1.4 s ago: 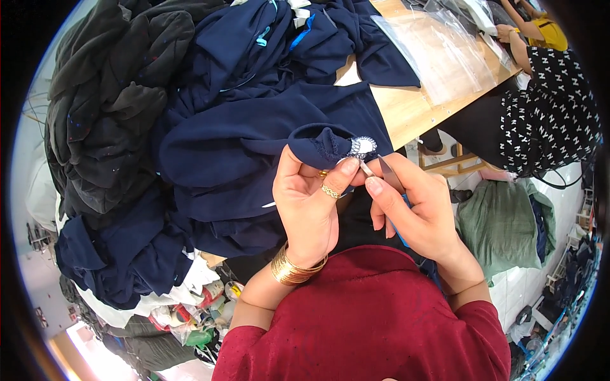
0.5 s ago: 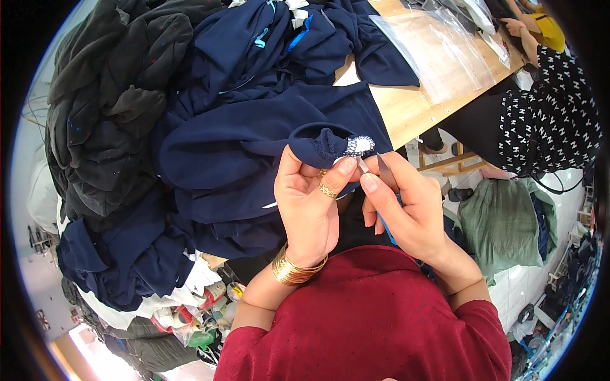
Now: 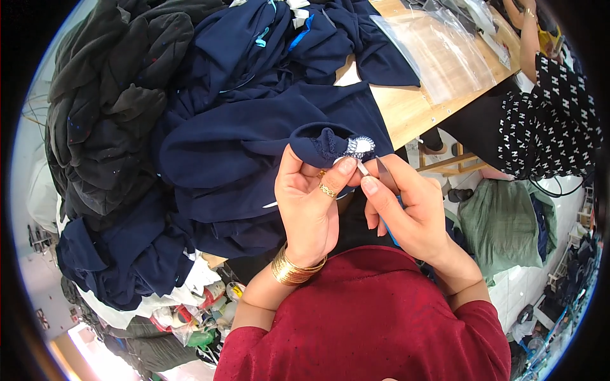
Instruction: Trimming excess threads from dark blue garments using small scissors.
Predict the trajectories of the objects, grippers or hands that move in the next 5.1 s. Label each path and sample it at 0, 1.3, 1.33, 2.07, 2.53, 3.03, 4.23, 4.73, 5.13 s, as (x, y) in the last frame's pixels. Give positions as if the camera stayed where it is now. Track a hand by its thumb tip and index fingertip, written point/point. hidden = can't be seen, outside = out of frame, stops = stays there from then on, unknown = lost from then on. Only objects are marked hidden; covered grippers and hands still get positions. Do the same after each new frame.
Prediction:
blue-handled thread snips: (383, 190) (417, 185) (417, 184) (377, 168) (375, 170) (380, 171) (382, 172) (383, 172) (392, 167)
navy garment with white trim: (267, 152) (260, 159) (258, 159) (242, 178) (244, 178) (243, 178) (251, 171) stops
left hand: (347, 165)/(328, 147) (327, 160)/(320, 142) (323, 159)/(319, 141) (322, 179)/(307, 155) (317, 187)/(312, 159) (326, 189)/(318, 158) (339, 186)/(337, 190) (337, 187)/(338, 191) (315, 169)/(320, 167)
right hand: (365, 183)/(361, 177) (391, 171)/(387, 172) (392, 169)/(388, 171) (336, 180)/(332, 149) (339, 177)/(346, 179) (344, 177)/(353, 180) (347, 174)/(354, 177) (349, 174)/(355, 177) (354, 168)/(354, 160)

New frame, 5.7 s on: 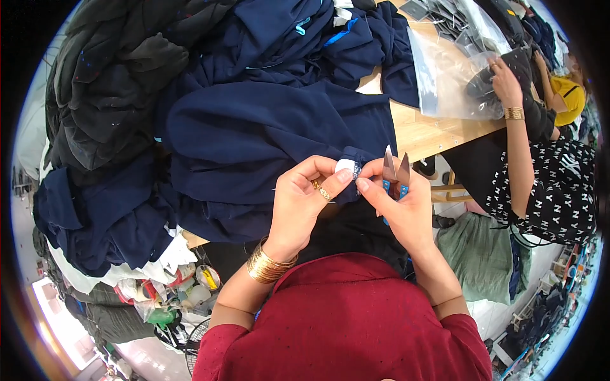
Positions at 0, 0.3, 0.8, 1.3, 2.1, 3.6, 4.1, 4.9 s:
blue-handled thread snips: (395, 185) (397, 184) (398, 183) (399, 184) (400, 185) (400, 184) (398, 186) (409, 125)
navy garment with white trim: (272, 152) (272, 153) (272, 153) (271, 152) (272, 152) (270, 154) (270, 155) (290, 140)
left hand: (347, 173)/(349, 171) (348, 171)/(352, 170) (348, 171)/(354, 173) (348, 171)/(356, 175) (346, 169)/(356, 172) (333, 181)/(326, 167) (340, 186)/(346, 181) (317, 176)/(320, 171)
right hand: (361, 183)/(364, 179) (364, 183)/(367, 179) (366, 183)/(368, 180) (366, 183)/(368, 180) (367, 180)/(369, 176) (374, 191)/(374, 189) (379, 179)/(373, 189) (405, 133)/(413, 118)

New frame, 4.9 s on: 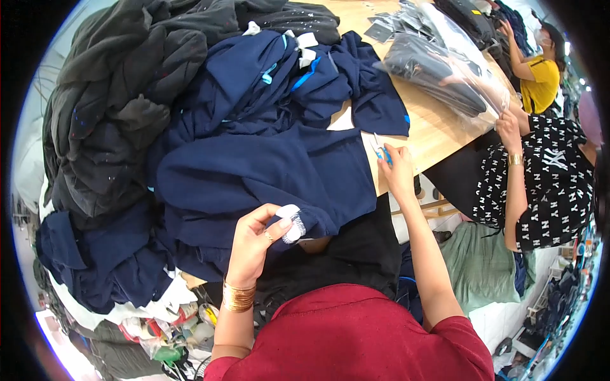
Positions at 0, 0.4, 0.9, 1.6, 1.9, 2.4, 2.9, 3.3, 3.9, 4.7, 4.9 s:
navy garment with white trim: (262, 190) (261, 183) (249, 185) (242, 184) (241, 178) (227, 192) (237, 193) (252, 196) (250, 199) (260, 191) (263, 189)
white fabric strip: (307, 49) (307, 49) (307, 49) (307, 49) (307, 49) (328, 38) (301, 163) (309, 183) (306, 186) (297, 183) (304, 184)
left hand: (289, 220)/(292, 216) (311, 210)/(315, 207) (305, 194)/(312, 195) (326, 211)/(324, 191) (271, 176)/(274, 194) (272, 201)/(265, 183) (301, 213)/(307, 180) (328, 232)/(332, 203) (324, 227)/(326, 204) (325, 201)/(318, 190) (329, 204)/(324, 191)
right hand: (381, 162)/(388, 145) (322, 215)/(316, 197) (321, 202)/(318, 185) (312, 189)/(313, 179) (304, 71)/(307, 64) (329, 17)/(321, 23) (313, 192)/(305, 183) (320, 238)/(311, 222) (312, 238)/(310, 227) (334, 221)/(338, 217) (335, 205)/(336, 200)

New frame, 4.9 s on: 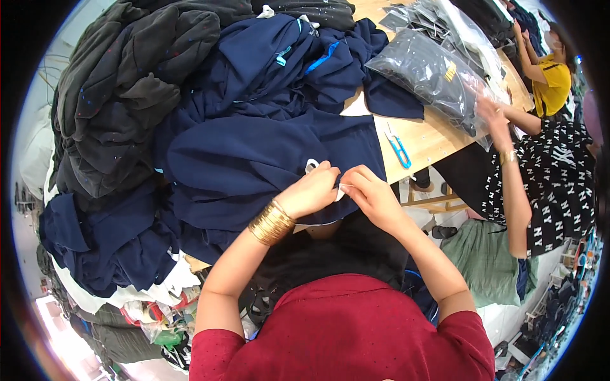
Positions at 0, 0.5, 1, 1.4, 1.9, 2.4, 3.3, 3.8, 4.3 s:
navy garment with white trim: (272, 171) (275, 179) (278, 184) (275, 181) (269, 174) (276, 162) (284, 160) (277, 160) (288, 156)
white fabric strip: (314, 168) (329, 181) (332, 174) (324, 174) (315, 179) (305, 195) (321, 189) (351, 174) (345, 197)
left hand: (337, 189)/(333, 176) (318, 181)/(307, 168) (318, 165)/(308, 150) (330, 160)/(318, 164) (326, 184)/(320, 201) (304, 192)/(312, 209) (311, 192)/(317, 197) (285, 191)/(288, 196) (327, 195)/(324, 175)
right hand: (344, 189)/(346, 184) (339, 185)/(340, 181) (339, 184)/(339, 180) (334, 186)/(336, 185) (332, 166)/(322, 161) (319, 201)/(318, 196) (322, 202)/(328, 193) (395, 154)/(391, 161) (350, 180)/(353, 190)

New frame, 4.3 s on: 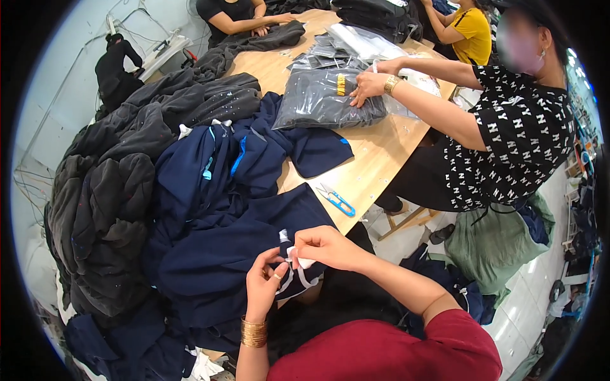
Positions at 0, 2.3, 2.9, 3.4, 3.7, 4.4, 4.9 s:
navy garment with white trim: (241, 251) (251, 251) (254, 249) (242, 267) (243, 273) (249, 264) (241, 262)
white fabric strip: (300, 266) (274, 263) (296, 269) (293, 267) (300, 279) (288, 282) (270, 281)
left hand: (289, 268)/(281, 252) (291, 272)/(281, 271) (293, 269)/(284, 263) (290, 265)/(281, 260) (294, 278)/(283, 273) (276, 274)/(271, 274) (259, 273)/(258, 275)
right hand: (294, 253)/(301, 259) (316, 128)/(323, 111) (298, 257)/(302, 250) (308, 249)/(309, 253) (295, 276)/(304, 265) (280, 283)/(286, 273) (263, 282)/(266, 277)

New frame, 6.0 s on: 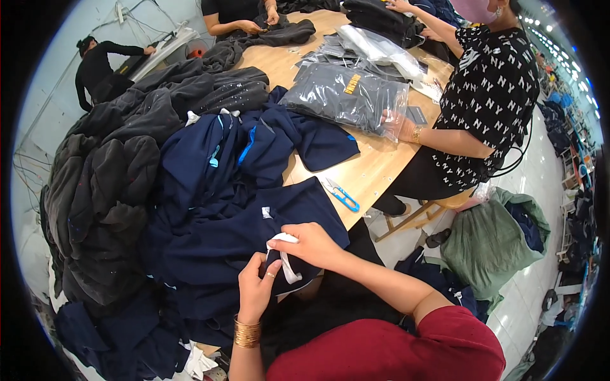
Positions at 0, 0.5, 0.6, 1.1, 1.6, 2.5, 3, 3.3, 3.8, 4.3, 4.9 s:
navy garment with white trim: (240, 243) (240, 245) (240, 244) (245, 239) (249, 240) (246, 237) (248, 235) (242, 234) (262, 219) (269, 204) (262, 217)
white fabric strip: (284, 250) (305, 253) (306, 251) (300, 256) (312, 265) (300, 259) (302, 247) (307, 230) (316, 216) (316, 211) (318, 228)
left hand: (277, 261)/(267, 267) (285, 265)/(278, 265) (297, 266)/(286, 265) (292, 267)/(285, 258) (298, 266)/(292, 263) (294, 267)/(282, 262) (283, 258)/(280, 255) (294, 239)/(284, 234) (310, 247)/(306, 252) (299, 240)/(294, 233) (303, 219)/(300, 230)
right hand: (271, 244)/(289, 246) (303, 244)/(309, 258) (299, 247)/(306, 263) (302, 242)/(307, 258) (301, 248)/(307, 265) (291, 259)/(302, 269) (306, 233)/(308, 238) (316, 212)/(313, 225) (315, 203)/(316, 220) (319, 205)/(321, 207) (333, 223)/(335, 221)

